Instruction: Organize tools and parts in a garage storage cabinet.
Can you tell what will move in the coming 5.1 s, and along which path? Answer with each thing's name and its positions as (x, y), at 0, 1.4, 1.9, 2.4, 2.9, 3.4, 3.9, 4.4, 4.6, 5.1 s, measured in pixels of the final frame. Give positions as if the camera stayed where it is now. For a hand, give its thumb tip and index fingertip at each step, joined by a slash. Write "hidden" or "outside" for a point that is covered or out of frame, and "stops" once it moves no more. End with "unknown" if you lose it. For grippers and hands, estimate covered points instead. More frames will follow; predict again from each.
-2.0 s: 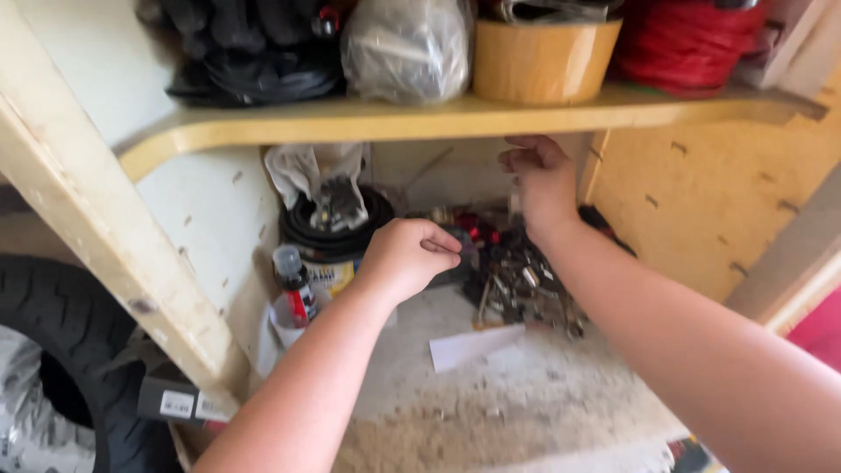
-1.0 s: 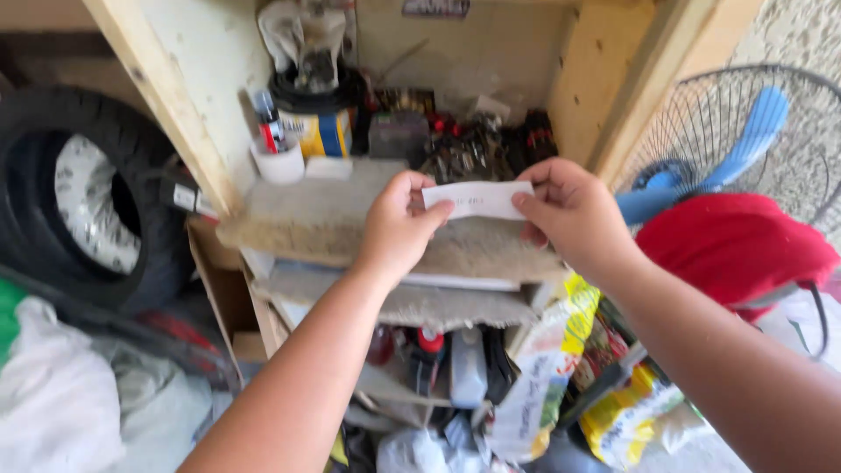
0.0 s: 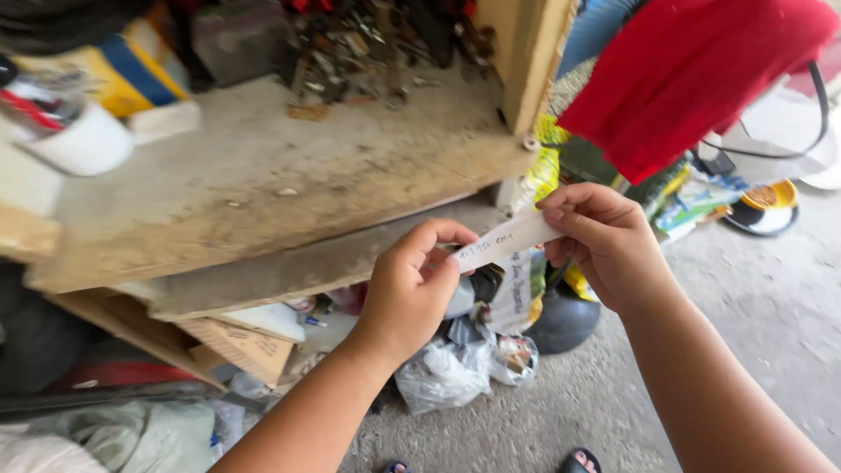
white paper strip: (507, 239) (519, 291) (521, 298) (517, 320) hidden hidden hidden hidden hidden hidden
left hand: (458, 263)/(470, 240) (504, 299)/(508, 291) (492, 300)/(492, 298) (510, 334)/(504, 316) (484, 314)/(481, 311) (475, 326)/(483, 323) (302, 410)/(334, 361) (253, 458)/(294, 403) (265, 463)/(298, 404) (296, 374)/(281, 353)
right hand: (559, 213)/(552, 208) (537, 283)/(534, 279) (539, 300)/(537, 294) (532, 313)/(532, 309) (505, 334)/(507, 331) (521, 296)/(503, 310) (507, 344)/(467, 349) (530, 359)/(489, 327) (513, 345)/(478, 316) (438, 332)/(423, 305)

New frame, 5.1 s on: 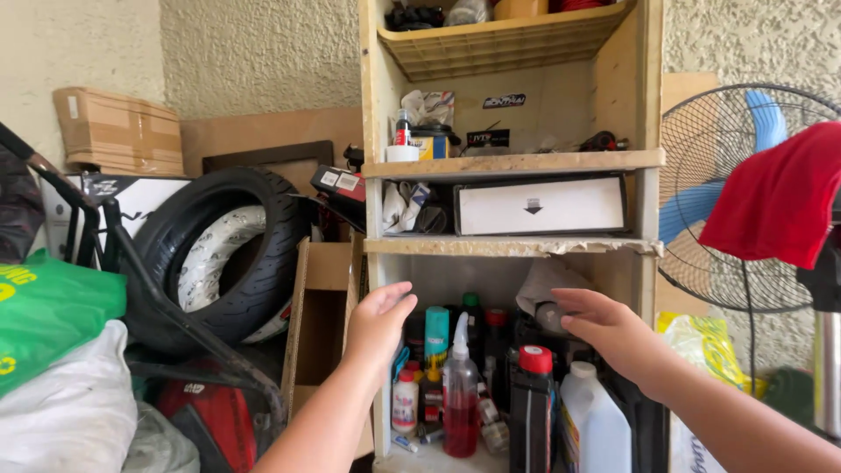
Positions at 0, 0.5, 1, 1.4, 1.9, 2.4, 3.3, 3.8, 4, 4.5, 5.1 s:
left hand: (412, 299)/(408, 284) (407, 218)/(394, 202) (388, 193)/(393, 196) (399, 205)/(396, 190) (414, 232)/(414, 230) (401, 213)/(406, 215) (388, 230)/(382, 231) (382, 235)/(378, 233) (381, 235)/(378, 234) (400, 243)/(390, 234) (399, 237)/(404, 239)
right hand: (567, 321)/(553, 295) (554, 247)/(543, 233) (555, 257)/(545, 235) (558, 258)/(548, 233) (560, 258)/(551, 234) (568, 257)/(556, 239) (567, 263)/(558, 242) (559, 267)/(549, 235) (561, 269)/(549, 235) (554, 268)/(546, 238) (567, 270)/(559, 242)

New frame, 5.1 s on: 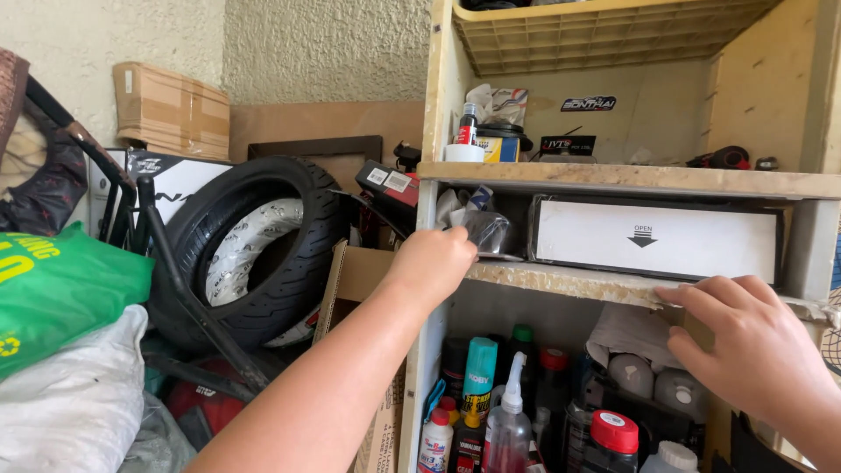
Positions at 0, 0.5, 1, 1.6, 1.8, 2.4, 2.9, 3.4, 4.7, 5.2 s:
stack of dark sandpaper sheets: hidden (743, 445) (743, 445) (743, 445) (743, 445) (743, 445) (743, 445) (743, 445) (743, 445) outside
flat plastic packet: (491, 256) (494, 241) (492, 241) (481, 266) (488, 262) (476, 267) hidden hidden (457, 243) (457, 243)
left hand: (454, 259)/(459, 262) (474, 246)/(462, 242) (475, 248)/(459, 237) (466, 268)/(450, 255) (474, 257)/(453, 251) (477, 261)/(465, 265) (507, 271)/(488, 256) (497, 268)/(497, 241) outside outside
right hand: (677, 332)/(666, 291) (537, 386)/(528, 350) (480, 267)/(484, 252) (460, 259)/(451, 258) (470, 262)/(462, 262) (485, 347)/(484, 335) (645, 270)/(623, 212) (723, 262)/(691, 207) outside outside

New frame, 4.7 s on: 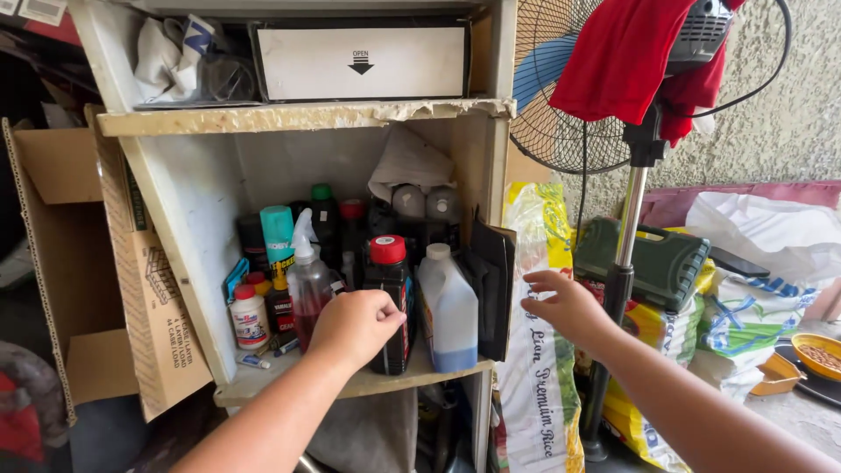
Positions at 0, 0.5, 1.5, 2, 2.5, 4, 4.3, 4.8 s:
stack of dark sandpaper sheets: (491, 289) (493, 270) (492, 259) (550, 261) (551, 284) outside outside outside
left hand: (400, 318)/(393, 315) (422, 325)/(424, 293) (468, 270)/(481, 274) (487, 235)/(464, 207) (517, 316)/(461, 223) (318, 10)/outside outside outside
right hand: (522, 305)/(525, 279) (493, 282)/(517, 268) (486, 276)/(495, 273) (559, 268)/(560, 257) (579, 264)/(567, 249) (396, 50)/outside (367, 5)/outside outside

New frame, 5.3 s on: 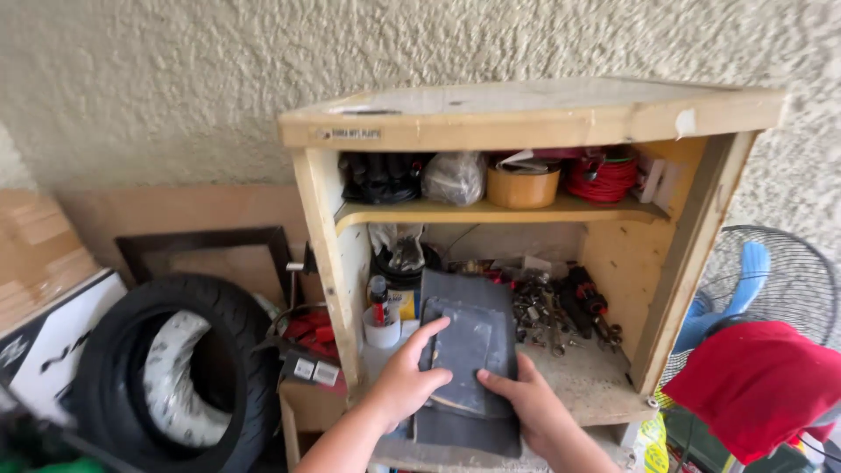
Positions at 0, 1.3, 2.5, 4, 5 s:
stack of dark sandpaper sheets: (467, 361) (391, 315) (372, 334) (379, 313) (369, 320)
white cup holding a red tube: (382, 328) (382, 328) (403, 334) stops
left hand: (449, 378)/(450, 321) (375, 341)/(396, 277) (368, 333)/(375, 295) (380, 299)/(380, 290) (368, 317)/(370, 293)
right hand: (480, 375)/(487, 354) (443, 363)/(439, 346) (422, 350)/(410, 345) (429, 302)/(430, 294) (434, 307)/(438, 295)

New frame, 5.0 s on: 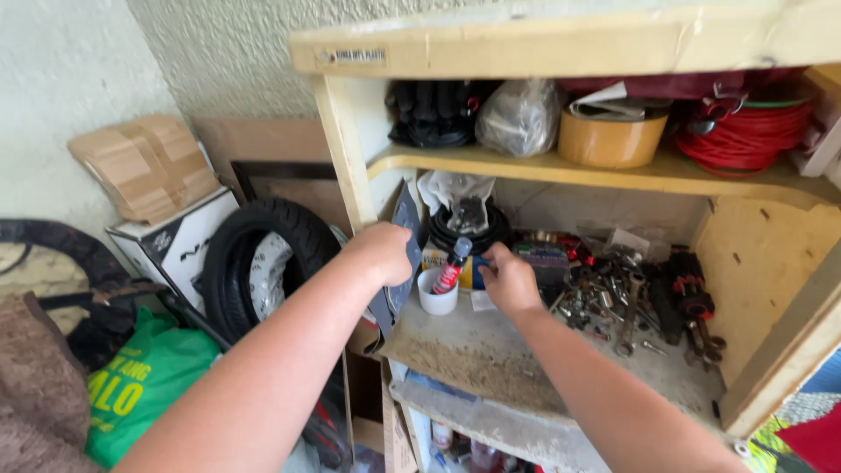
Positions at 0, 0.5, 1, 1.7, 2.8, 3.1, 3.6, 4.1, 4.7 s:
stack of dark sandpaper sheets: (397, 265) (390, 274) (389, 270) (397, 260) (416, 204) (407, 195) (417, 201) stops
black hose coil with a crumpled white bag: (467, 222) (467, 222) (467, 222) (467, 222) (443, 207) (452, 215) stops
left hand: (394, 262)/(406, 239) (390, 259)/(388, 256) (391, 258)/(390, 252) (401, 247)/(407, 237) (410, 235)/(409, 226) (418, 236)/(415, 227) (410, 246)/(414, 233) (408, 253)/(404, 242) (405, 251)/(406, 238)
right hand: (481, 268)/(488, 256) (484, 266)/(489, 255) (403, 242)/(384, 239) (419, 238)/(391, 239) (450, 208)/(450, 204) (428, 196)/(425, 190) (454, 201)/(454, 192) (447, 224)/(460, 203) (435, 227)/(435, 217)

